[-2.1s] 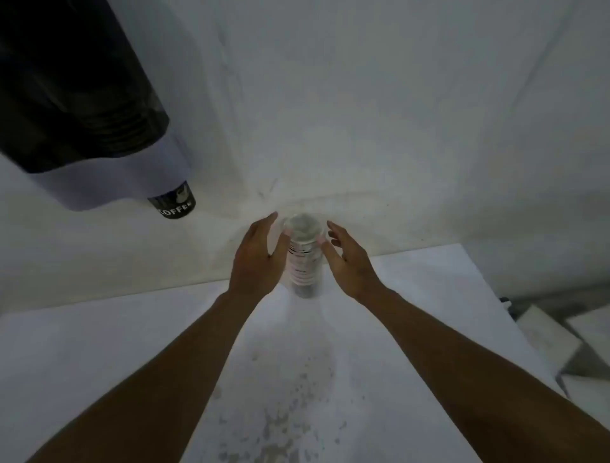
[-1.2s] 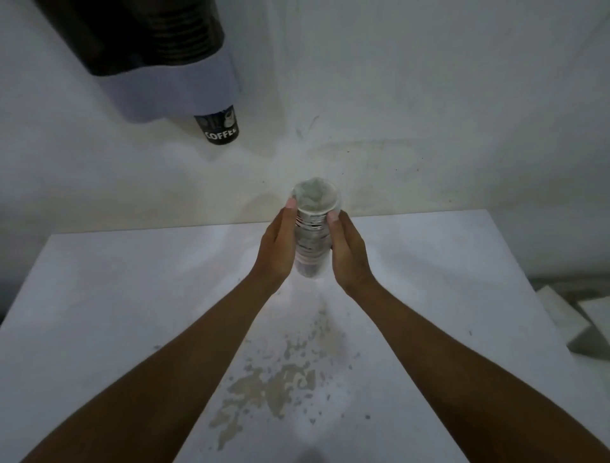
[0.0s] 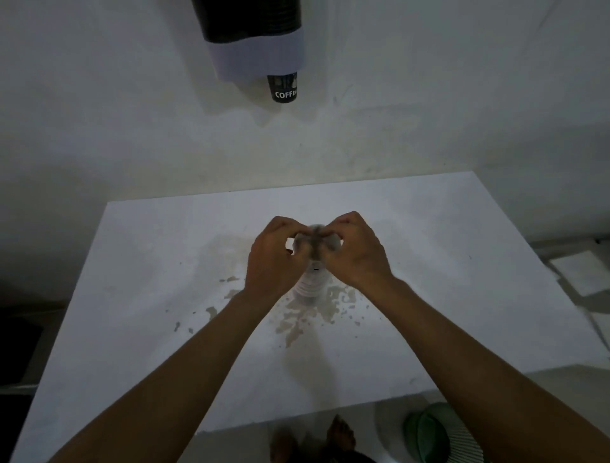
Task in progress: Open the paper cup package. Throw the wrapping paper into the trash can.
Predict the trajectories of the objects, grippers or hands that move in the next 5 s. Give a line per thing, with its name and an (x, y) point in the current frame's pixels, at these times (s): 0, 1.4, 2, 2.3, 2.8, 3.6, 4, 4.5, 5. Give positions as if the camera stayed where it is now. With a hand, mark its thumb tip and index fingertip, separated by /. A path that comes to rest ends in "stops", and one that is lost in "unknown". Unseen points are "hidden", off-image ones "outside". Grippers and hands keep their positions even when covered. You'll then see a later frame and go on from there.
tall stack of paper cups: (311, 267) (314, 259) (314, 260) (314, 261) (317, 261) (317, 260) (316, 259) (322, 258) (321, 255)
translucent plastic wrapper: (312, 260) (314, 252) (314, 254) (314, 263) (317, 263) (316, 265) (315, 266) (321, 267) (320, 276)
left hand: (306, 235)/(305, 231) (298, 225)/(301, 222) (301, 220)/(303, 220) (287, 234)/(299, 224) (308, 253)/(302, 238) (305, 254)/(306, 248) (303, 238)/(303, 249) (306, 253)/(300, 243) (333, 264)/(315, 227)
right hand: (314, 238)/(319, 233) (340, 217)/(336, 212) (328, 229)/(321, 217) (342, 232)/(329, 228) (345, 246)/(336, 231) (331, 259)/(331, 255) (327, 258)/(330, 257) (349, 227)/(343, 232) (336, 248)/(337, 249)

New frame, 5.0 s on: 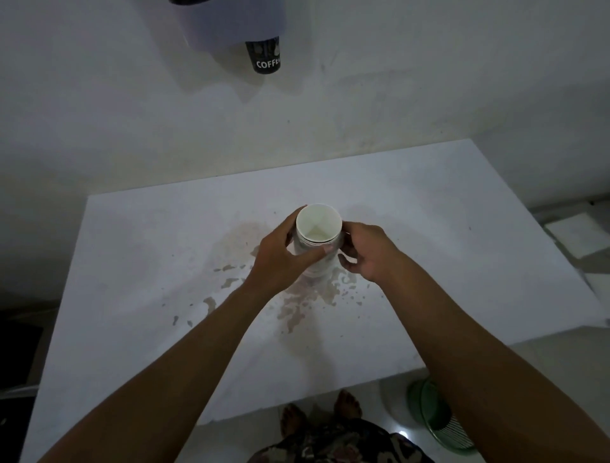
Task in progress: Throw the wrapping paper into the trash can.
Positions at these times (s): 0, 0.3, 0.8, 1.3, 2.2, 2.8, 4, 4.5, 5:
translucent plastic wrapper: (319, 261) (319, 261) (316, 259) (316, 265) (320, 262) (319, 262) (319, 273) stops
left hand: (331, 248)/(310, 209) (327, 251)/(306, 220) (292, 230)/(302, 209) (296, 250)/(302, 227) (330, 266)/(309, 231) (322, 260)/(305, 233) (315, 263)/(303, 228) (311, 272)/(309, 246) (319, 272)/(307, 250)
right hand: (333, 230)/(334, 231) (348, 218)/(338, 204) (347, 234)/(338, 223) (315, 253)/(331, 214) (331, 255)/(330, 222) (317, 261)/(321, 227) (328, 262)/(324, 231) (315, 270)/(319, 236) (318, 268)/(328, 226)

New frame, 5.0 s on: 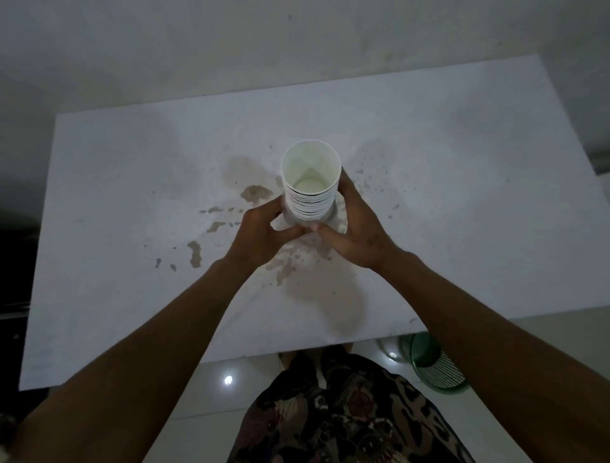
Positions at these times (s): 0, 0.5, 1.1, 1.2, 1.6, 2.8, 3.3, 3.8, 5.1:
tall stack of paper cups: (311, 186) (312, 185) (307, 186) (310, 185) (309, 186) (309, 188) (329, 186) (368, 171) (361, 175)
translucent plastic wrapper: (310, 226) (313, 223) (309, 224) (310, 225) (309, 226) (293, 230) (295, 229) (313, 226) (415, 336)
left hand: (310, 227)/(299, 198) (318, 225)/(300, 183) (319, 228)/(302, 192) (318, 227)/(303, 185) (314, 232)/(299, 201) (311, 237)/(300, 210) (308, 234)/(300, 232) (295, 223)/(297, 218) (395, 286)/(389, 275)
right hand: (309, 222)/(326, 170) (308, 227)/(317, 195) (311, 225)/(317, 191) (312, 225)/(318, 199) (313, 228)/(324, 191) (300, 232)/(314, 196) (300, 225)/(322, 195) (335, 206)/(364, 176) (428, 278)/(407, 288)

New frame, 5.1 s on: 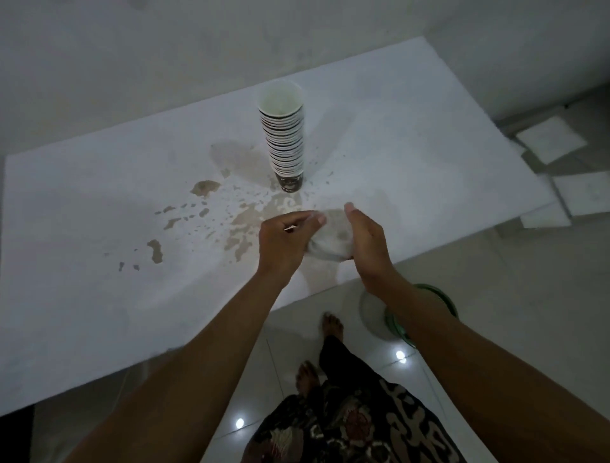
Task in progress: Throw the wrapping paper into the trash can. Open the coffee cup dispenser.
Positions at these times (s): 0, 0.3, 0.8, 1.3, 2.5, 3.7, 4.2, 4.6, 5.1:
tall stack of paper cups: (285, 139) (285, 139) (285, 139) (285, 139) (285, 139) (286, 141) (245, 102) (223, 88) (215, 85)
translucent plastic wrapper: (331, 236) (385, 289) (491, 342) (481, 326) (523, 351) hidden hidden hidden hidden
left hand: (322, 217)/(318, 211) (376, 259)/(373, 251) (474, 332)/(473, 315) (466, 320)/(467, 312) (487, 204)/(485, 187) (268, 109)/(272, 101) (220, 68)/(235, 61) (196, 59)/(210, 54) (184, 25)/(184, 38)
right hand: (347, 204)/(333, 217) (396, 264)/(390, 265) (489, 333)/(488, 325) (486, 328)/(482, 319) (506, 218)/(501, 197) (303, 114)/(295, 110) (245, 72)/(244, 76) (219, 61)/(220, 61) (201, 36)/(220, 24)

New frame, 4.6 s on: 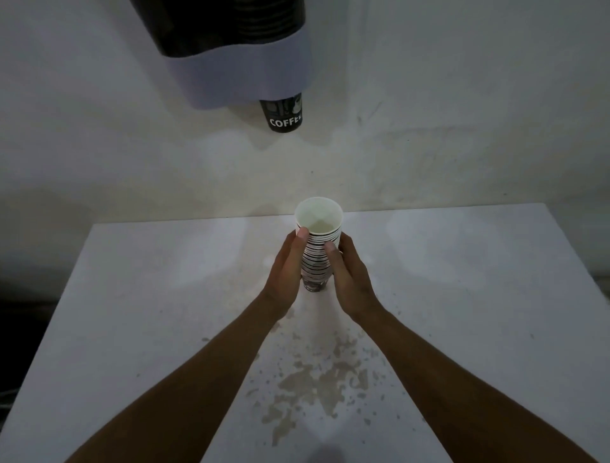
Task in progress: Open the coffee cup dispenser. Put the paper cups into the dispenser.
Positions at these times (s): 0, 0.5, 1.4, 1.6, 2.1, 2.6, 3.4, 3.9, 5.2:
tall stack of paper cups: (317, 245) (314, 257) (307, 265) (307, 265) (307, 265) (307, 265) (307, 265) (307, 265) (321, 260)
lavender dispenser lid: hidden hidden outside outside outside (51, 93) (232, 332) (242, 333) (255, 342)
left hand: (302, 230)/(319, 226) (306, 223)/(298, 209) outside outside outside (69, 146)/(30, 93) (224, 352)/(221, 329) (238, 352)/(233, 323) (328, 253)/(312, 214)
right hand: (327, 240)/(325, 228) (321, 238)/(341, 205) outside outside outside (137, 154)/(152, 104) (255, 354)/(260, 328) (266, 351)/(271, 329) (321, 240)/(341, 192)

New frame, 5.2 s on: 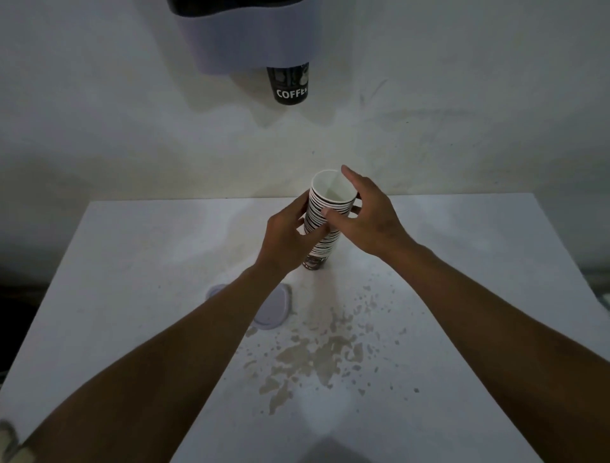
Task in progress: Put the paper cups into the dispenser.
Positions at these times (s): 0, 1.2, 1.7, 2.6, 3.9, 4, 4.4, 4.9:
short stack of paper cups: (332, 193) (341, 187) (339, 173) hidden outside outside hidden hidden
left hand: (330, 226)/(315, 188) (335, 229)/(320, 194) (321, 216)/(299, 160) outside outside outside outside (306, 143)/(299, 110)
right hand: (323, 212)/(343, 167) (331, 203)/(354, 156) (326, 183)/(365, 126) unknown

